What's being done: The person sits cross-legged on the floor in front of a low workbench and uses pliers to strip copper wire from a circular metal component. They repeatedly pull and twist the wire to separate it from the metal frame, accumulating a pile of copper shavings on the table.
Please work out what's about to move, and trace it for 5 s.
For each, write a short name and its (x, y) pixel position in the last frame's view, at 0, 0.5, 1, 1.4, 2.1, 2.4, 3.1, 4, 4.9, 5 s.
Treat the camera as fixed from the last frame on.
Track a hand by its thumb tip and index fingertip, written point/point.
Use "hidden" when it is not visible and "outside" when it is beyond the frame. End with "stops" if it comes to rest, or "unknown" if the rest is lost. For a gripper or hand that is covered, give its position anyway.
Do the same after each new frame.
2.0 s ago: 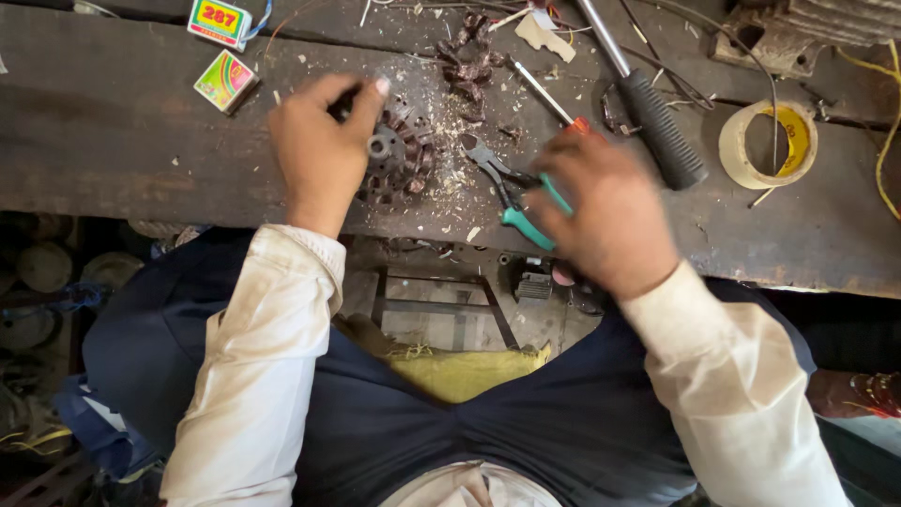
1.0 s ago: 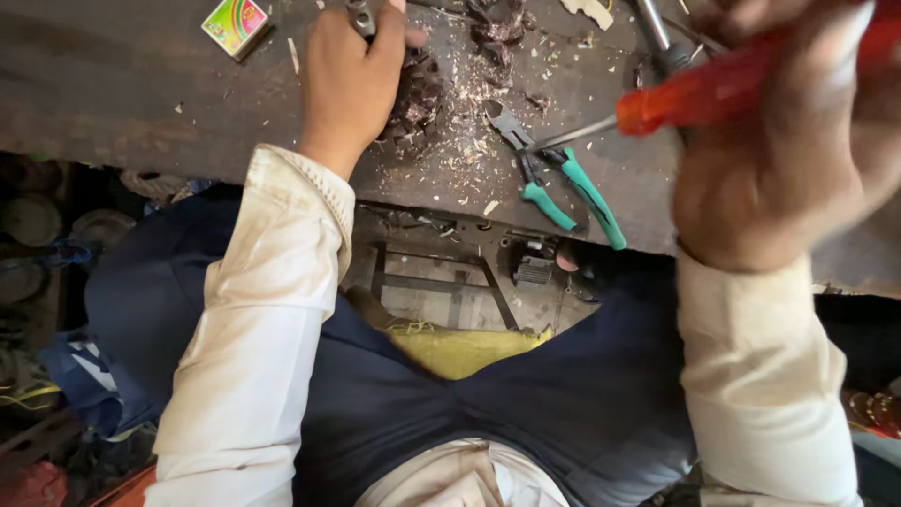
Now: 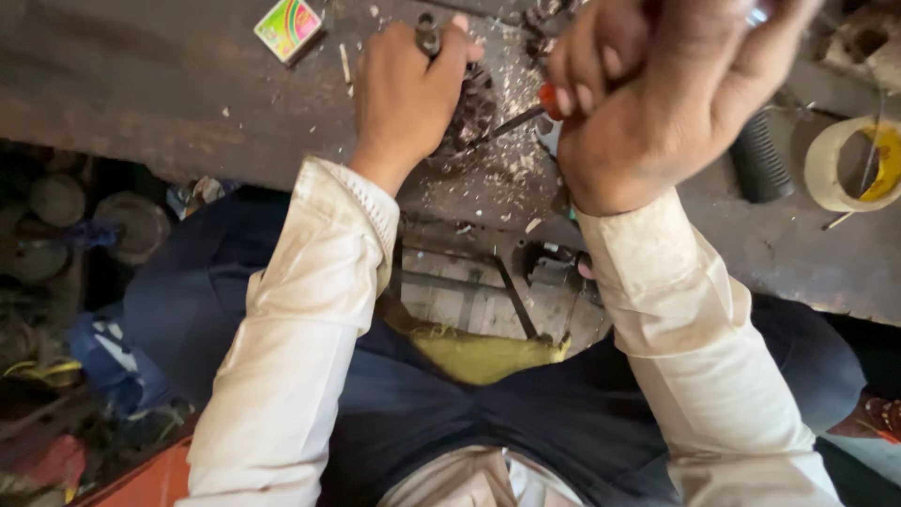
circular motor stator with metal shaft: (453, 106) (455, 104) (456, 104) (455, 95) (451, 103) (452, 100) (449, 109) outside (527, 32) (531, 63)
red-handled screwdriver: (552, 101) (591, 118) (561, 104) (592, 160) (749, 48) (651, 91) (665, 93) stops
teal-handled cutting pliers: (559, 158) (559, 158) (559, 158) (559, 158) (559, 158) (559, 158) (589, 182) (576, 237) (597, 193) (596, 207)
left hand: (461, 19)/(472, 52) (457, 17)/(463, 45) (458, 18)/(468, 53) (465, 15)/(472, 45) (463, 23)/(438, 65) (465, 40)/(449, 42) (457, 68)/(450, 47) outside (498, 6)/outside (533, 44)/outside
right hand: (707, 16)/outside (809, 95)/(783, 6) (757, 62)/outside (489, 134)/(531, 117) (696, 113)/(734, 83) (671, 148)/(680, 130) (572, 219)/(593, 181) (523, 296)/(535, 282) (574, 240)/(579, 175) (560, 249)/(565, 187)

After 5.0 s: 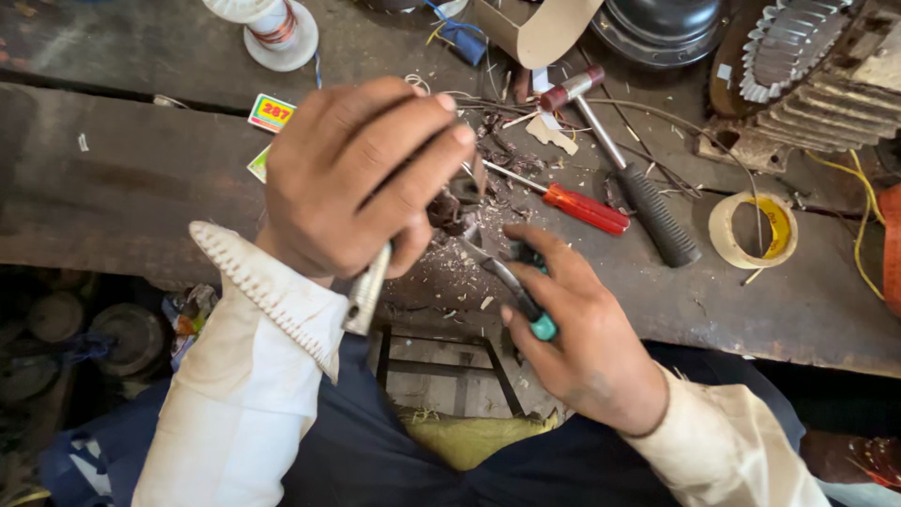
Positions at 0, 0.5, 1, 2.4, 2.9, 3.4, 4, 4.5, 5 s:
circular motor stator with metal shaft: (439, 194) (439, 188) (441, 197) (437, 165) (426, 142) (456, 162) (490, 204) (477, 236) (451, 199)
teal-handled cutting pliers: (518, 279) (521, 274) (507, 276) (522, 255) (520, 275) (503, 309) (526, 308) (511, 289) (517, 271)
left hand: (440, 183)/(468, 126) (422, 170)/(461, 133) (422, 178)/(459, 143) (419, 108)/(464, 100) (389, 88)/(440, 68) (419, 131)/(459, 89) (472, 190)/(508, 146) (478, 225)/(503, 215) (453, 165)/(470, 160)
right hand: (507, 315)/(502, 265) (547, 315)/(531, 285) (523, 327)/(496, 289) (529, 286)/(524, 249) (514, 302)/(504, 276) (494, 357)/(460, 321) (521, 358)/(527, 307) (534, 325)/(508, 263) (540, 289)/(530, 242)

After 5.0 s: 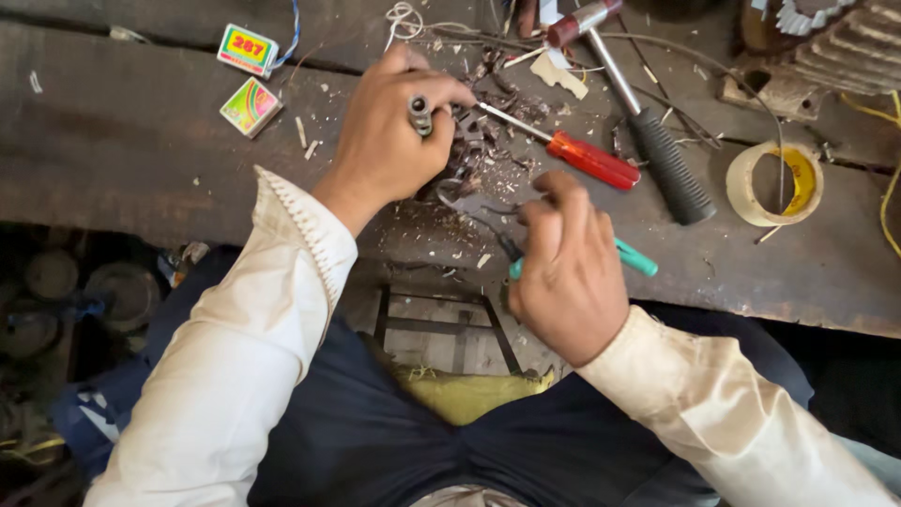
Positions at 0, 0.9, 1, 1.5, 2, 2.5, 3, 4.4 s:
circular motor stator with metal shaft: (443, 148) (450, 157) (447, 156) (447, 160) (449, 159) (453, 156) (453, 162) (434, 120)
teal-handled cutting pliers: (512, 231) (520, 212) (520, 213) (521, 223) (535, 222) (603, 133) (572, 164) (539, 245)
left hand: (445, 109)/(465, 103) (448, 126)/(470, 116) (444, 120)/(471, 113) (446, 130)/(479, 123) (448, 128)/(480, 121) (461, 125)/(471, 119) (458, 128)/(465, 114) (404, 161)/(424, 30)
right hand: (537, 250)/(529, 199) (537, 242)/(528, 212) (539, 242)/(522, 214) (537, 262)/(508, 254) (546, 244)/(526, 210) (602, 154)/(606, 147) (579, 181)/(580, 164) (542, 300)/(493, 259)

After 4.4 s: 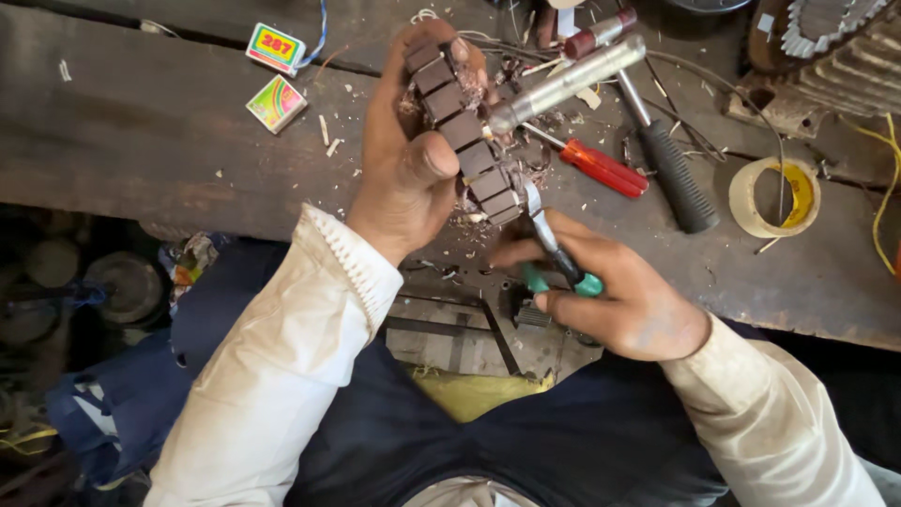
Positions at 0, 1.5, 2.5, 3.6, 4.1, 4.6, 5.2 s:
circular motor stator with metal shaft: (462, 130) (376, 65) (309, 86) (282, 90) (379, 103) (408, 115) (451, 124)
teal-handled cutting pliers: (552, 253) (578, 162) (623, 164) (534, 221) (522, 197) (519, 244) (515, 243)
left hand: (435, 168)/(453, 41) (386, 45)/(298, 13) (339, 87)/(232, 38) (119, 55)/(224, 10) (243, 16)/(363, 1) (325, 48)/(399, 31) (405, 45)/(408, 43)
right hand: (553, 308)/(507, 266) (582, 173)/(594, 177) (626, 178)/(644, 173) (537, 248)/(534, 217) (551, 257)/(529, 188) (543, 288)/(521, 236) (530, 291)/(489, 250)

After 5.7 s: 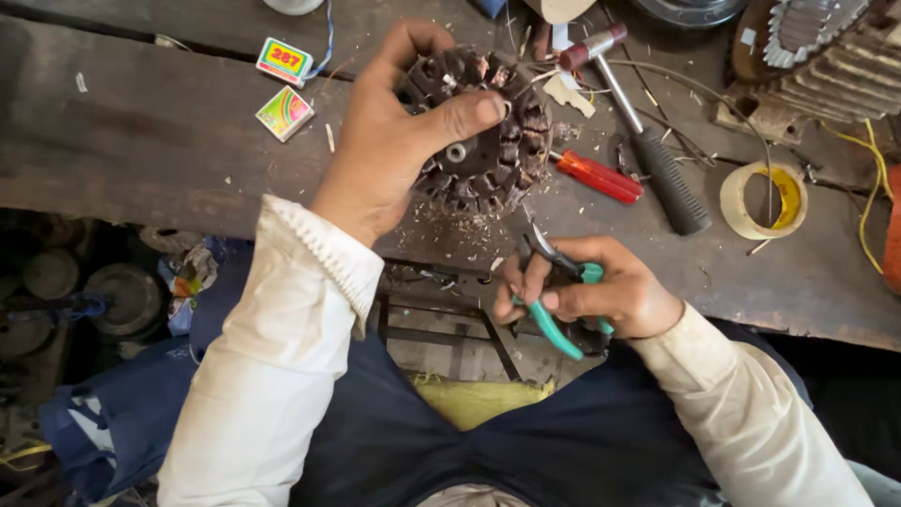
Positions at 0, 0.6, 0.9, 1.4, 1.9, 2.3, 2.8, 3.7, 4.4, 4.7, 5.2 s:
circular motor stator with metal shaft: (472, 131) (475, 114) (452, 94) (378, 122) (400, 149) (434, 155) (481, 111) (472, 87) (344, 201) (372, 217) (341, 241)
teal-handled cutting pliers: (549, 270) (556, 180) (589, 148) (545, 183) (500, 261) (501, 260) (548, 278) (502, 187) (490, 263) (495, 271) (506, 270)
left hand: (495, 109)/(456, 58) (488, 78)/(436, 53) (419, 47)/(422, 41) (279, 60)/(342, 74) (335, 84)/(381, 84) (427, 116)/(440, 93) (415, 73)/(450, 37) (526, 55)/(470, 30) (163, 39)/(311, 131) (238, 89)/(365, 168) (165, 90)/(311, 176)
right hand: (552, 304)/(533, 295) (564, 214)/(562, 182) (599, 176)/(599, 161) (556, 232)/(550, 185) (502, 305)/(465, 246) (500, 313)/(466, 310) (523, 325)/(495, 329) (491, 209)/(486, 194) (479, 289)/(459, 243) (490, 304)/(481, 257) (515, 306)/(503, 269)

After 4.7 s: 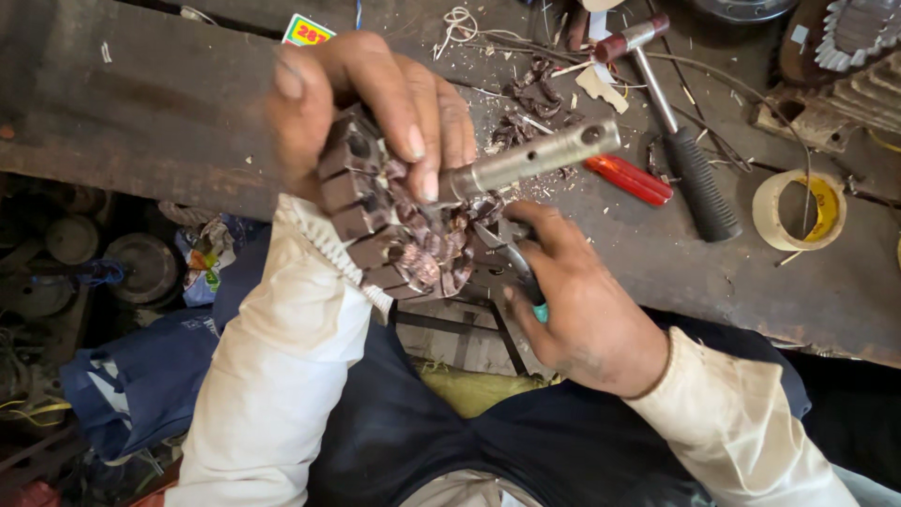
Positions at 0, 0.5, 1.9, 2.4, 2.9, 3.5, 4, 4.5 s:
circular motor stator with metal shaft: (405, 204) (373, 228) (357, 172) (364, 171) (369, 177) (379, 250) (413, 209) (492, 164)
teal-handled cutting pliers: (521, 265) (532, 265) (561, 221) (554, 219) (537, 271) (527, 291) (521, 281) (545, 285)
left hand: (275, 59)/(400, 152) (201, 57)/(347, 158) (327, 63)/(380, 77) (381, 145)/(399, 138) (268, 75)/(367, 116) (182, 131)/(351, 183) (315, 65)/(415, 150) (524, 184)/(516, 107)
right hand: (513, 298)/(507, 250) (539, 302)/(530, 263) (573, 260)/(566, 190) (564, 263)/(552, 187) (548, 316)/(516, 252) (535, 328)/(512, 260) (501, 328)/(497, 295) (516, 311)/(503, 291)

